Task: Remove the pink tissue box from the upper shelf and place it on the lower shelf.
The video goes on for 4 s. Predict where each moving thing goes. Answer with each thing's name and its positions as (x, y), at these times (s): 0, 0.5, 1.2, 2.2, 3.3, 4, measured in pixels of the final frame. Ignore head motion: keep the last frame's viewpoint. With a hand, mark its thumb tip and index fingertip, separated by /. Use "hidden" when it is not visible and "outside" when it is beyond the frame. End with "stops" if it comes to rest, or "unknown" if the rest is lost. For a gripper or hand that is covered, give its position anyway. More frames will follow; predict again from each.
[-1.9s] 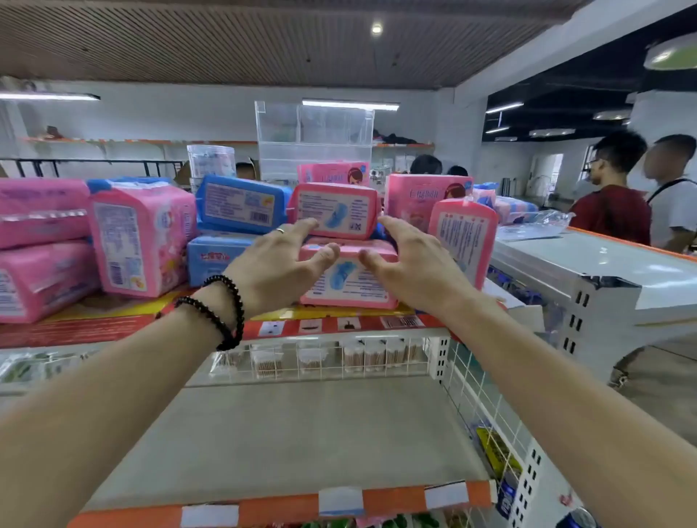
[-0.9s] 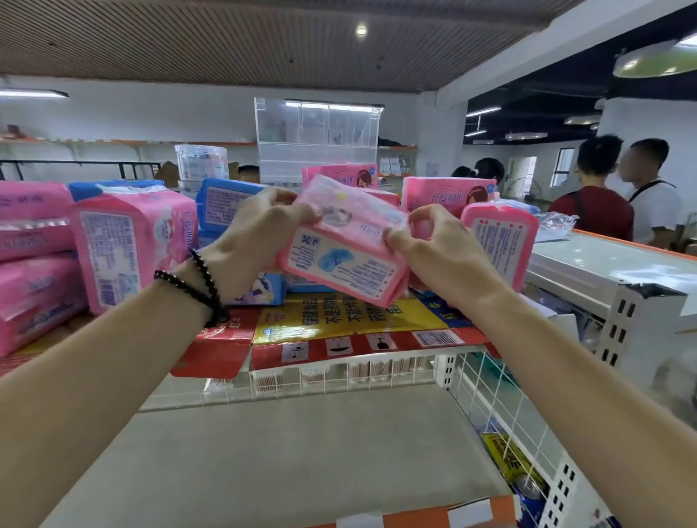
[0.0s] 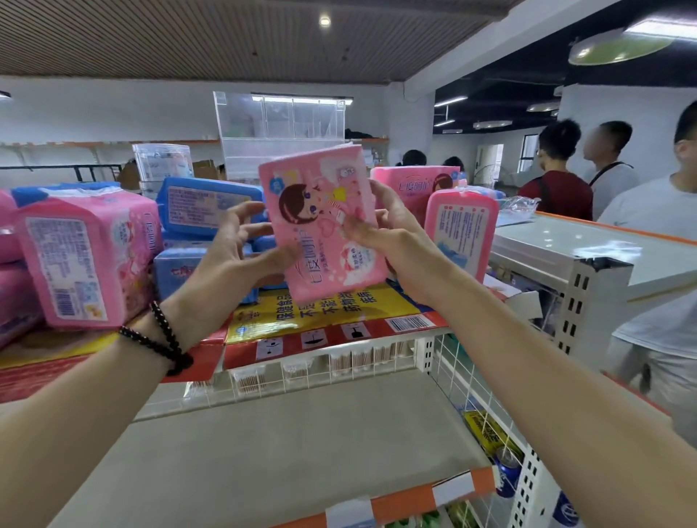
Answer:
pink tissue pack with cartoon girl: (323, 223) (325, 225) (295, 249) (210, 429) (100, 506) (118, 465)
left hand: (302, 253)/(275, 202) (295, 249)/(264, 213) (242, 241)/(240, 217) (95, 465)/(118, 402) (49, 523)/(73, 487) (77, 469)/(86, 440)
right hand: (334, 228)/(354, 182) (370, 227)/(398, 181) (328, 245)/(350, 200) (262, 409)/(270, 329) (137, 489)/(134, 457) (142, 465)/(156, 446)

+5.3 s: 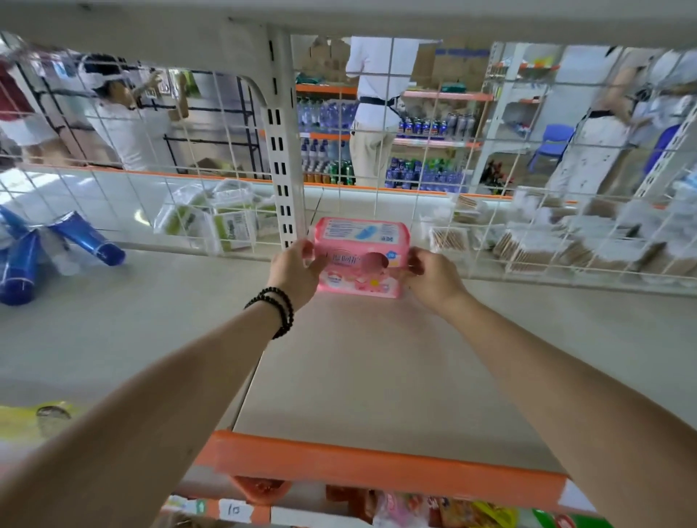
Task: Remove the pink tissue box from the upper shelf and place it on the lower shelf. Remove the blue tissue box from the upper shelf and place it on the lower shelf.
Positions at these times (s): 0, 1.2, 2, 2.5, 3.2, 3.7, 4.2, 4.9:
left hand: (323, 257)/(317, 251) outside unknown

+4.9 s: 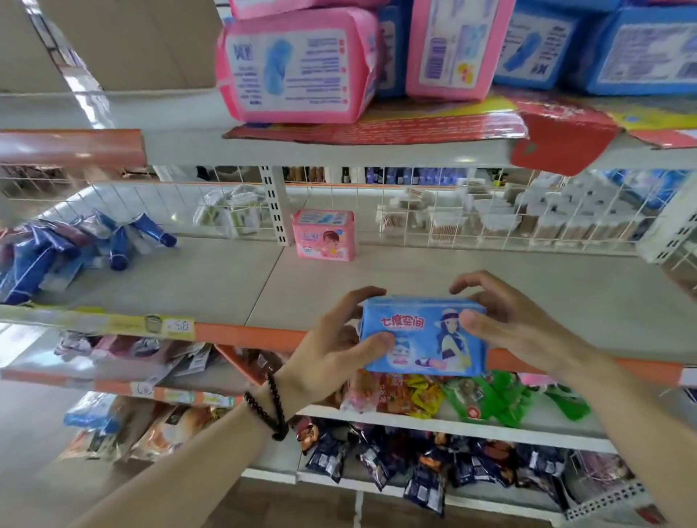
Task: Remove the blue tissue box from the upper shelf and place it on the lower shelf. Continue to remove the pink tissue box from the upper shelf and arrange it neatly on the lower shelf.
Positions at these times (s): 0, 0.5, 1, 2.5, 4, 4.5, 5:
blue tissue pack with girl picture: (423, 336) (432, 321) (496, 308) (440, 248) stops
left hand: (390, 339)/(382, 296) (406, 319)/(401, 293) (474, 304)/(447, 282) (420, 250)/(416, 236) (470, 316)/(449, 267) (560, 340)/(528, 271) (560, 346)/(515, 268)
right hand: (471, 324)/(450, 295) (465, 322)/(465, 296) (523, 307)/(523, 286) (450, 252)/(452, 248) (486, 312)/(504, 263) (572, 334)/(591, 255) (634, 345)/(650, 245)

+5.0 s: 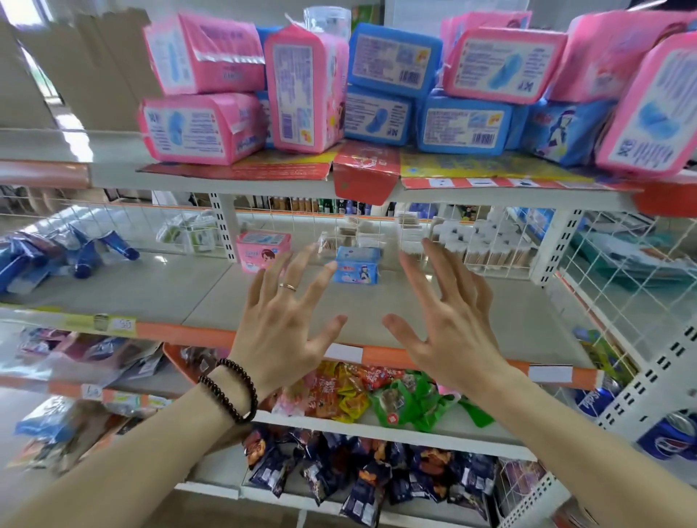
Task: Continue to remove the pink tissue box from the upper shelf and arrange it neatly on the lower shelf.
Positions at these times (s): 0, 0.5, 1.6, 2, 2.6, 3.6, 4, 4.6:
pink tissue pack with cartoon girl: (306, 89) (306, 89) (306, 89) (306, 89) (336, 89) (377, 39) (394, 20) (375, 99)
left hand: (343, 317)/(331, 266) (331, 277)/(320, 220) (256, 164)/(246, 112) (256, 135)/(236, 68) (268, 128)/(239, 64) (336, 71)/outside (350, 63)/(315, 31) (350, 58)/(331, 10)
right hand: (387, 316)/(407, 251) (381, 268)/(405, 208) (303, 127)/(335, 59) (265, 55)/outside (331, 36)/(347, 20) outside (425, 20)/(447, 2) (393, 47)/(398, 11)

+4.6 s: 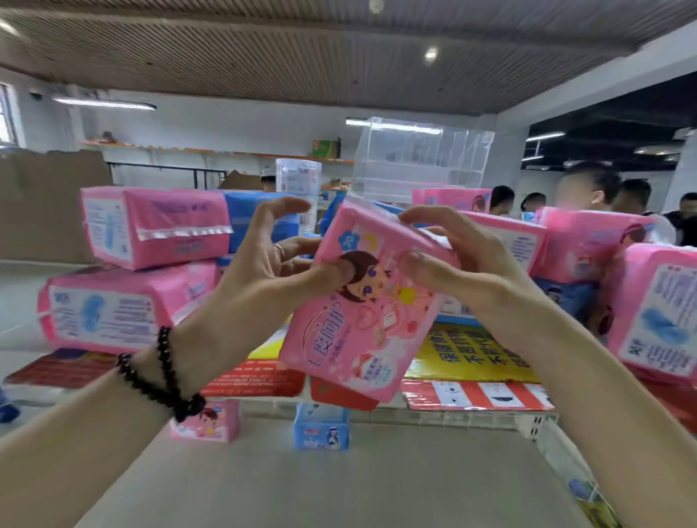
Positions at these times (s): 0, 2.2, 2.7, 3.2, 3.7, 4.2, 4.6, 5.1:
pink tissue pack with cartoon girl: (368, 302) (367, 354) (297, 474) outside outside (208, 519) (175, 477) (158, 447)
left hand: (346, 279)/(317, 208) (320, 385)/(324, 328) unknown
right hand: (400, 270)/(397, 220) (504, 357)/(451, 304) unknown

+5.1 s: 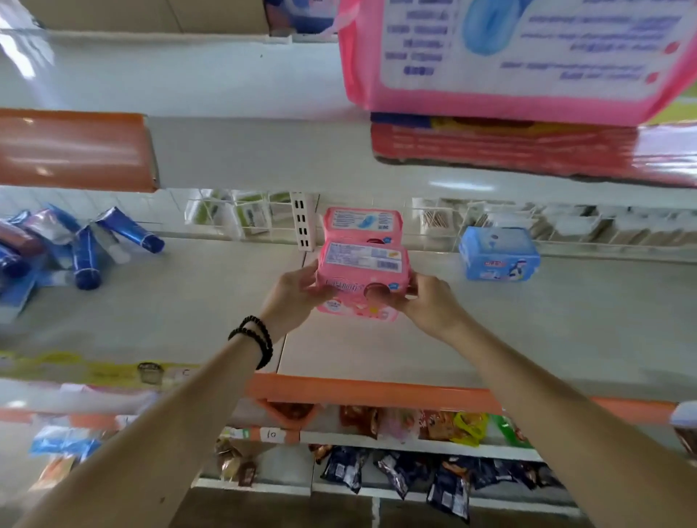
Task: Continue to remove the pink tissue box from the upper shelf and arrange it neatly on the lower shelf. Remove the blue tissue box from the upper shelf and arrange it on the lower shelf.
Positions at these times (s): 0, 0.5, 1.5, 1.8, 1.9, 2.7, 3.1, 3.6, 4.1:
pink tissue pack with cartoon girl: (363, 278) (365, 264) (365, 261) (362, 266) stops
left hand: (335, 291)/(338, 263) (336, 280)/(336, 257) (340, 280)/(333, 255) (345, 288)/(324, 259) (349, 286)/(322, 252) (611, 433)/(560, 346) outside unknown
right hand: (373, 294)/(381, 274) (379, 282)/(386, 263) (386, 280)/(390, 263) (389, 281)/(420, 257) (399, 287)/(432, 255) (686, 449)/(646, 334) outside unknown

